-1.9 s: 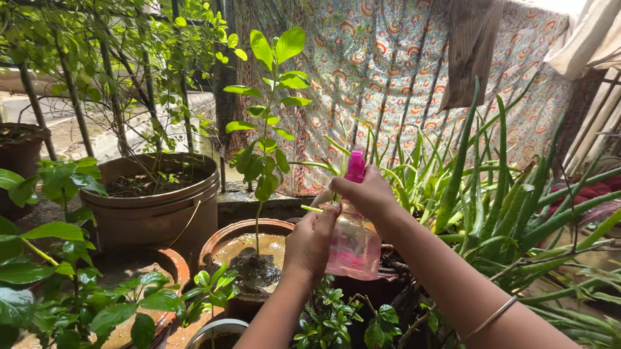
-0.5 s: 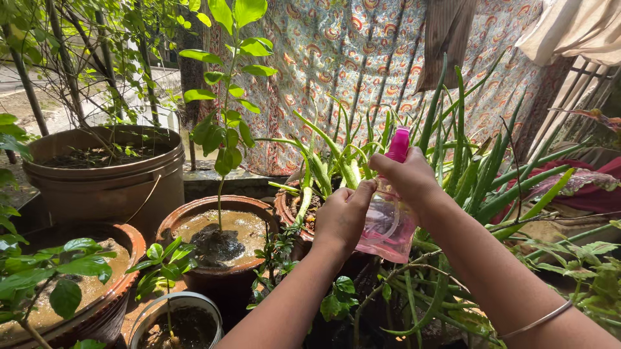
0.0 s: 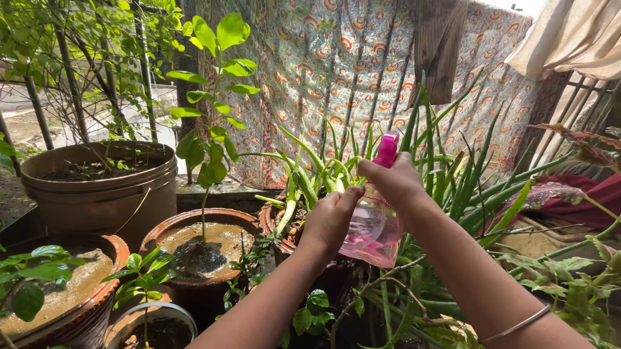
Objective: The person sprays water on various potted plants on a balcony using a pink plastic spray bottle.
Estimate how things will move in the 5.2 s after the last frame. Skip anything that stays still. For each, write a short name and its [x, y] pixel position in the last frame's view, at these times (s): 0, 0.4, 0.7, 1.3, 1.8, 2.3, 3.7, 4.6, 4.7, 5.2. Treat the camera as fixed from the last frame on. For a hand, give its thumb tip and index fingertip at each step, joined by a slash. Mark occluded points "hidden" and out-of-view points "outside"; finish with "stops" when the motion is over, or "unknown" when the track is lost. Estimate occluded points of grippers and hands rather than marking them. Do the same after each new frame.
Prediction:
pink plastic spray bottle: [376, 212] [381, 199] [393, 191] [457, 186] [531, 199] [532, 198] [439, 165] [387, 167] [383, 166] [353, 170]
left hand: [358, 186]/[353, 212] [369, 171]/[372, 185] [379, 161]/[388, 169] [443, 156]/[435, 177] [543, 182]/[504, 187] [538, 178]/[505, 189] [420, 154]/[408, 158] [363, 154]/[361, 164] [358, 153]/[355, 163] [331, 158]/[323, 170]
right hand: [361, 169]/[383, 166] [372, 155]/[394, 154] [381, 143]/[399, 139] [441, 135]/[443, 134] [508, 141]/[507, 146] [510, 144]/[511, 151] [431, 110]/[431, 118] [379, 119]/[378, 127] [375, 118]/[373, 125] [345, 128]/[343, 137]

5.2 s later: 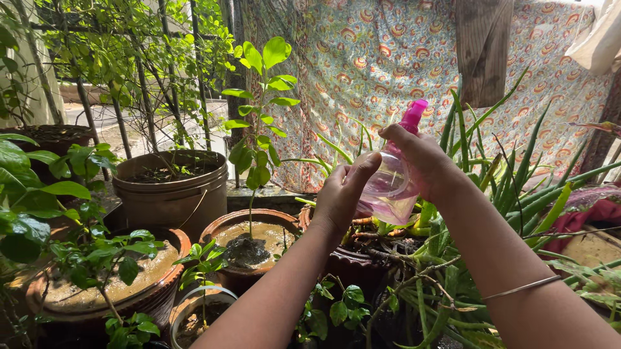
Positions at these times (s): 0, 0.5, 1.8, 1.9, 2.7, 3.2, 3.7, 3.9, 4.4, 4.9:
pink plastic spray bottle: [395, 173] [378, 185] [343, 200] [342, 201] [345, 197] [340, 205] [362, 206] [397, 213] [494, 230] [554, 230]
left hand: [373, 160]/[366, 173] [362, 169]/[354, 184] [332, 191]/[316, 201] [328, 193]/[318, 203] [326, 188]/[330, 197] [320, 193]/[320, 209] [341, 191]/[341, 208] [380, 197]/[373, 213] [482, 214]/[463, 228] [553, 218]/[516, 224]
right hand: [387, 133]/[385, 142] [369, 142]/[369, 152] [332, 163]/[332, 173] [330, 165]/[331, 177] [337, 161]/[344, 162] [328, 172]/[336, 174] [349, 168]/[354, 174] [379, 173]/[383, 178] [469, 179]/[475, 178] [527, 179]/[533, 170]

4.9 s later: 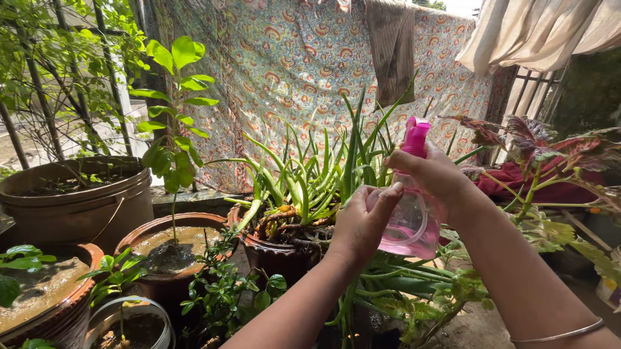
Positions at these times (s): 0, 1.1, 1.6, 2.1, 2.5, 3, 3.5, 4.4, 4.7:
pink plastic spray bottle: [410, 199] [453, 229] [488, 237] [477, 242] [467, 241] [405, 224] [356, 221] [245, 251] [227, 263]
left hand: [399, 188]/[387, 198] [444, 213]/[424, 224] [492, 233]/[449, 236] [472, 236]/[441, 244] [456, 232]/[432, 242] [395, 213]/[385, 225] [342, 213]/[334, 225] [224, 235]/[227, 233] [208, 248]/[225, 259]
right hand: [391, 160]/[398, 153] [435, 185]/[445, 178] [467, 198]/[467, 193] [455, 205]/[456, 202] [447, 202]/[449, 195] [389, 184]/[392, 178] [330, 184]/[336, 178] [220, 213]/[229, 207] [207, 224]/[213, 221]

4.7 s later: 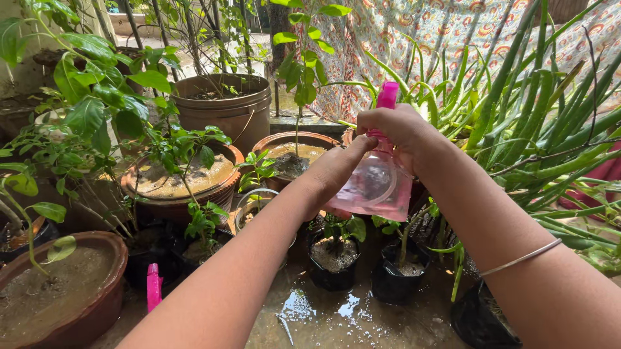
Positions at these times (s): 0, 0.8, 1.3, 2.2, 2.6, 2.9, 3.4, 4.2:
pink plastic spray bottle: [376, 163] [363, 172] [373, 162] [514, 198] [573, 208] outside outside outside
left hand: [373, 140]/[371, 161] [354, 147]/[335, 171] [365, 132]/[357, 161] [530, 148]/[514, 185] [595, 160]/[555, 199] outside outside outside
right hand: [360, 125]/[365, 124] [343, 133]/[349, 130] [358, 120]/[364, 119] [499, 137]/[502, 139] [557, 144]/[555, 148] outside outside outside

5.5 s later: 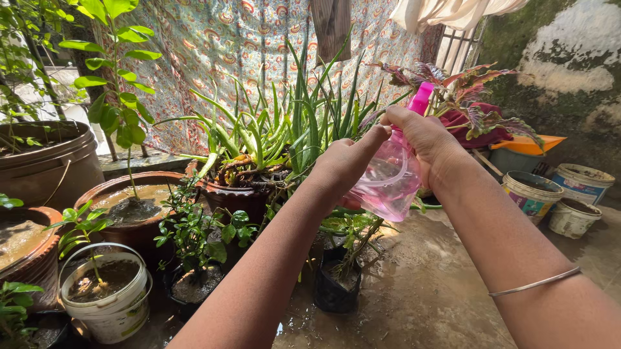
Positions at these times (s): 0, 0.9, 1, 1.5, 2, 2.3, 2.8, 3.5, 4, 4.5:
pink plastic spray bottle: [395, 164] [357, 186] [355, 187] [348, 193] [358, 178] [380, 179] [373, 185] [338, 189] [307, 192] [281, 204]
left hand: [386, 132]/[367, 157] [348, 157]/[343, 185] [345, 158]/[343, 185] [337, 161]/[326, 183] [344, 149]/[336, 173] [367, 152]/[355, 175] [360, 156]/[352, 181] [327, 161]/[322, 187] [301, 161]/[294, 191] [269, 170]/[275, 190]
right hand: [386, 118]/[384, 123] [352, 146]/[351, 150] [348, 149]/[348, 154] [340, 155]/[339, 161] [351, 140]/[354, 142] [369, 142]/[371, 143] [361, 147]/[363, 149] [325, 149]/[328, 156] [291, 154]/[291, 158] [263, 165]/[265, 170]

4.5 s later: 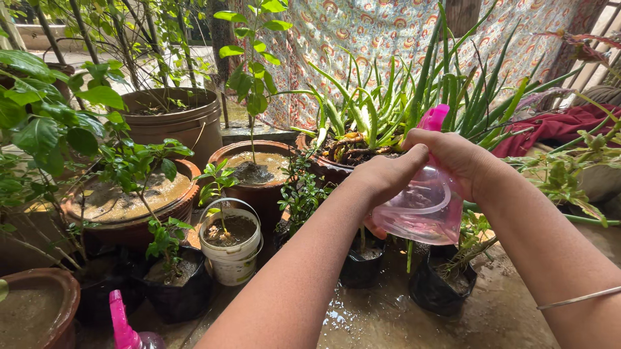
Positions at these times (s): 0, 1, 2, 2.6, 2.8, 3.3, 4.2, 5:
pink plastic spray bottle: [423, 187] [394, 157] [371, 134] [436, 123] [450, 125] [419, 140] [368, 169] [347, 186]
left hand: [428, 148]/[414, 172] [392, 118]/[378, 141] [368, 93]/[352, 127] [443, 90]/[425, 124] [448, 98]/[414, 126] [422, 110]/[400, 132] [370, 140]/[351, 156] [350, 160]/[323, 185]
right hand: [406, 143]/[404, 149] [372, 115]/[368, 122] [354, 88]/[355, 93] [429, 70]/[432, 72] [443, 74]/[442, 81] [412, 92]/[414, 99] [356, 125]/[353, 129] [329, 146]/[331, 150]

